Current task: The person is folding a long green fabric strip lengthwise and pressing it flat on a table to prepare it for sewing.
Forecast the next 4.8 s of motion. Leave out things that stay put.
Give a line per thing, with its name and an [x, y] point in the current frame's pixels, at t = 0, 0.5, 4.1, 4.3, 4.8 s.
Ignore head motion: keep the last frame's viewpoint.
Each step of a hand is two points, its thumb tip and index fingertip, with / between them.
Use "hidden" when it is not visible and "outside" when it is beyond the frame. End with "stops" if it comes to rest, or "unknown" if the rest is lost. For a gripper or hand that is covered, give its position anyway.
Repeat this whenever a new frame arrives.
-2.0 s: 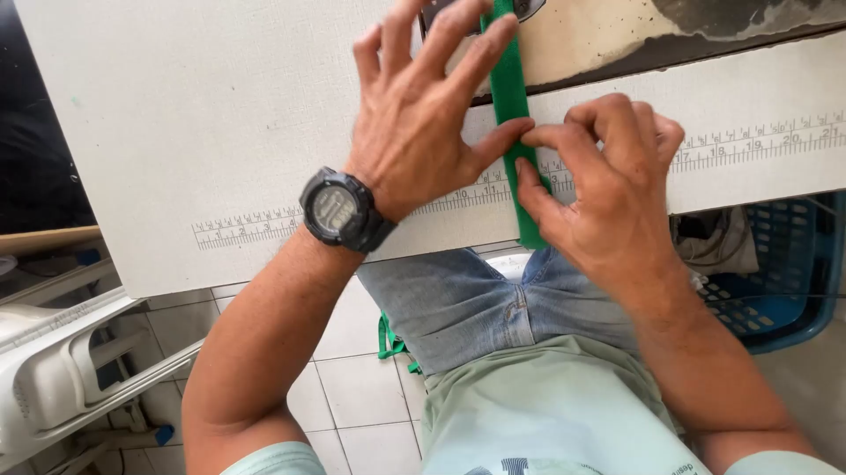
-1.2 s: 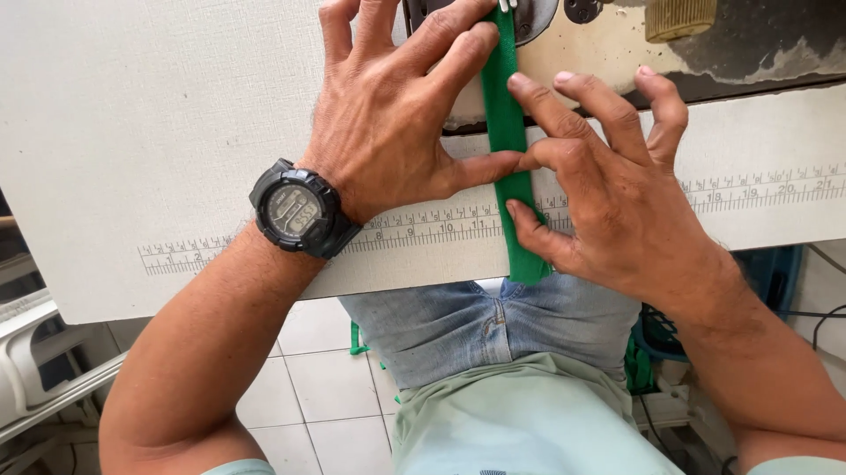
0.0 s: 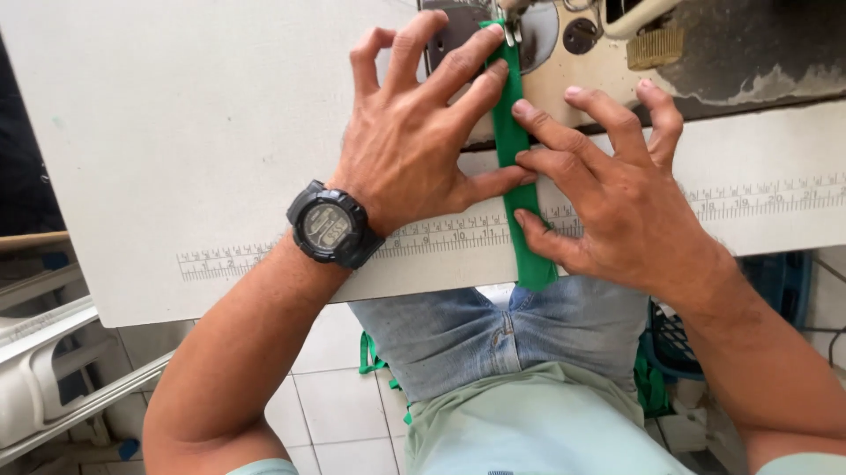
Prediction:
long green fabric strip: [513, 156] [513, 152] [535, 268] stops
left hand: [533, 165]/[499, 66] [537, 165]/[497, 67] outside [499, 346]/[491, 343] [508, 334]/[507, 317]
right hand: [513, 203]/[524, 156] [512, 199]/[527, 152] [665, 426]/[694, 410] [541, 326]/[565, 325] [540, 325]/[562, 320]

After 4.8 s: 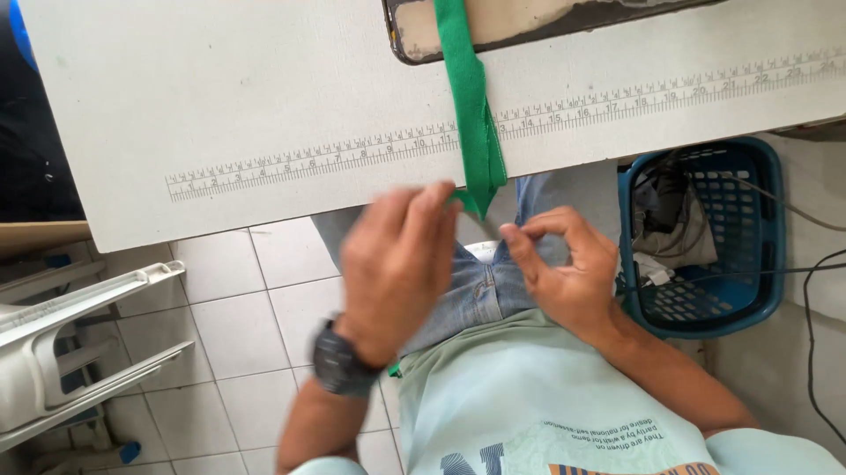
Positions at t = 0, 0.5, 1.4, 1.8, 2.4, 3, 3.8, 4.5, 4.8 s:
long green fabric strip: [472, 108] [479, 95] [488, 64] [482, 44] [484, 38] [490, 35] [488, 60] [464, 64] [467, 60]
left hand: [459, 201]/[455, 180] [454, 49]/[467, 48] [471, 35]/[478, 29] [470, 27]/[474, 28] [466, 11]/[487, 5] [485, 20]/outside [480, 60]/[484, 21] [457, 63]/[471, 37] [458, 62]/[472, 36]
right hand: [499, 220]/[518, 214] [473, 208]/[486, 206] [496, 115]/[526, 96] [464, 83]/[489, 71] [479, 67]/[490, 77] [497, 70]/[511, 89] [505, 69]/[513, 97] [477, 73]/[504, 99] [504, 79]/[482, 71]

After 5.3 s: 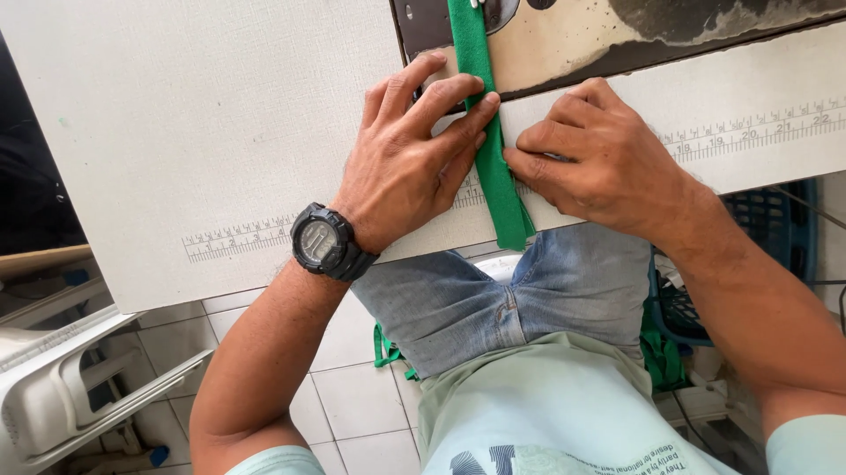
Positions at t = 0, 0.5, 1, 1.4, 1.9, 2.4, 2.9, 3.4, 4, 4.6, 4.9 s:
long green fabric strip: [490, 137] [487, 123] [477, 102] [483, 95] [484, 88] [483, 95] [485, 97] [491, 103] [495, 107] [506, 136] [518, 208]
left hand: [478, 129]/[495, 101] [479, 125]/[491, 95] [478, 128]/[488, 90] [478, 128]/[489, 93] [478, 123]/[491, 89] [480, 126]/[491, 87] [475, 106]/[489, 65] [478, 95]/[489, 53] [479, 91]/[491, 51] [472, 63]/[486, 15] [447, 174]/[453, 132]
right hand: [507, 152]/[512, 155] [503, 155]/[511, 159] [503, 153]/[511, 151] [504, 148]/[511, 148] [506, 143]/[512, 144] [503, 141]/[510, 140] [498, 117]/[506, 115] [498, 109]/[503, 102] [496, 110]/[503, 99] [494, 80]/[493, 67] [554, 230]/[557, 197]

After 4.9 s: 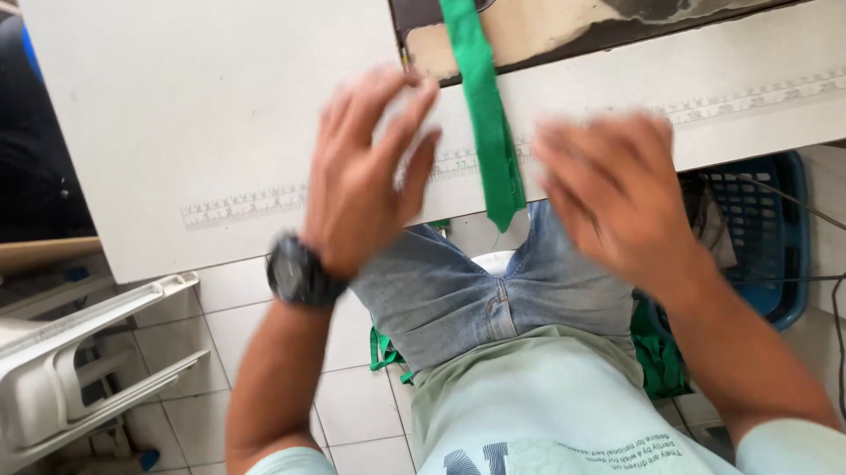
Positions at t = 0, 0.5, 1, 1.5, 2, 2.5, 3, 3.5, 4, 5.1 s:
long green fabric strip: [485, 116] [485, 116] [501, 188] [521, 182] [518, 157] [517, 97] [519, 91] [520, 94] [516, 87] [499, 68]
left hand: [431, 133]/[435, 89] [508, 254]/[465, 212] [512, 285]/[463, 227] [543, 316]/[517, 285] [474, 116]/[497, 74] [494, 104]/[477, 64] [502, 101]/[480, 62] [490, 81]/[504, 40] [480, 34]/[494, 42] [482, 26]/[495, 28]
right hand: [533, 190]/[534, 155] [521, 228]/[531, 206] [529, 268]/[531, 260] [521, 262]/[537, 235] [514, 252]/[530, 198] [487, 157]/[520, 151] [489, 139]/[519, 134] [508, 125]/[520, 141] [506, 126]/[518, 137] [494, 68]/[505, 85]

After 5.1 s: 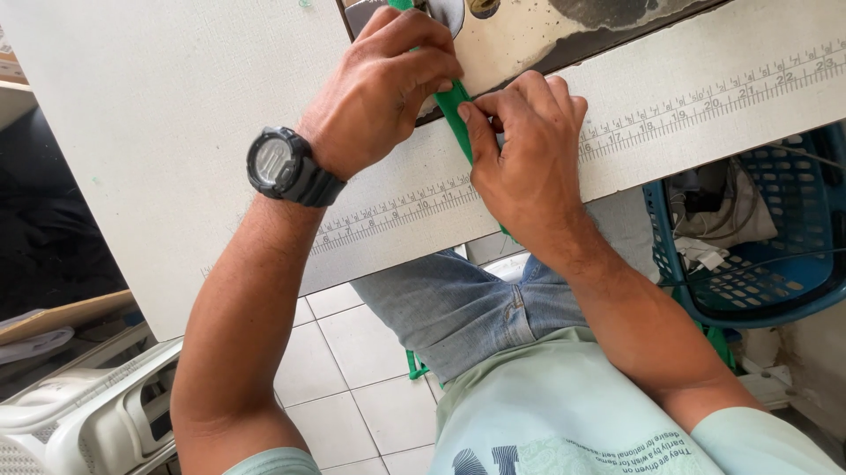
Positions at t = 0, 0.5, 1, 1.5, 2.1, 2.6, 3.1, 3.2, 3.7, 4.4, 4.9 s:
long green fabric strip: [459, 119] [459, 122] [457, 117] [441, 124] [450, 149] [454, 143] [455, 147] [452, 145] [446, 138] [436, 118] [439, 120]
left hand: [444, 71]/[456, 71] [446, 89]/[422, 53] [456, 124]/[427, 74] [410, 112]/[397, 39] [417, 97]/[412, 68] [440, 128]/[423, 89] [441, 124]/[438, 91] [441, 128]/[437, 92] [448, 134]/[437, 90] [446, 133]/[428, 84] [437, 105]/[420, 53]
right hand: [463, 107]/[477, 119] [472, 103]/[487, 116] [474, 100]/[492, 117] [447, 110]/[468, 123] [458, 107]/[481, 126] [459, 112]/[489, 126] [458, 121]/[487, 127] [454, 124]/[480, 124] [453, 150]/[453, 133] [452, 191]/[454, 135] [444, 166]/[443, 103]

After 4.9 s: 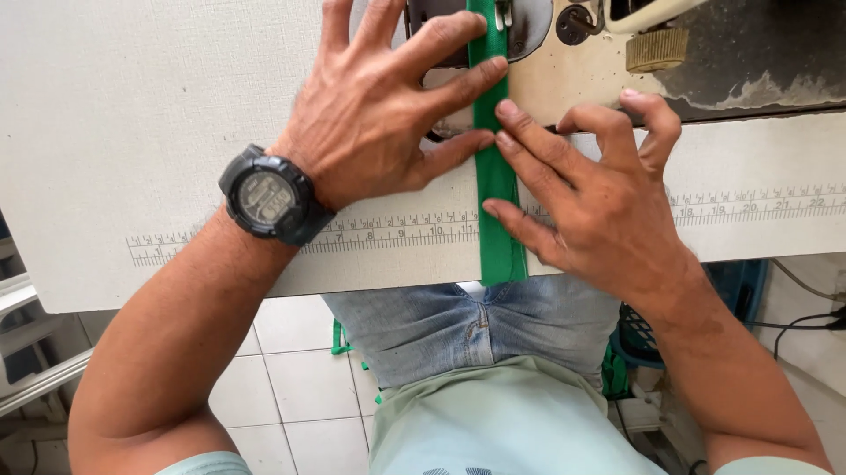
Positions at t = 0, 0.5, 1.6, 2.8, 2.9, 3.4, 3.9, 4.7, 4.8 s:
long green fabric strip: [493, 148] [493, 184] [496, 237] [562, 340] [561, 330] [533, 287] [526, 277] [538, 271] [536, 265]
right hand: [481, 199]/[502, 128] [485, 209]/[500, 124] [482, 336]/[506, 318] [557, 420]/[551, 396] [549, 413]/[549, 385] [538, 384]/[539, 370] [535, 379]/[536, 368] [517, 368]/[560, 332] [546, 306]/[587, 284]

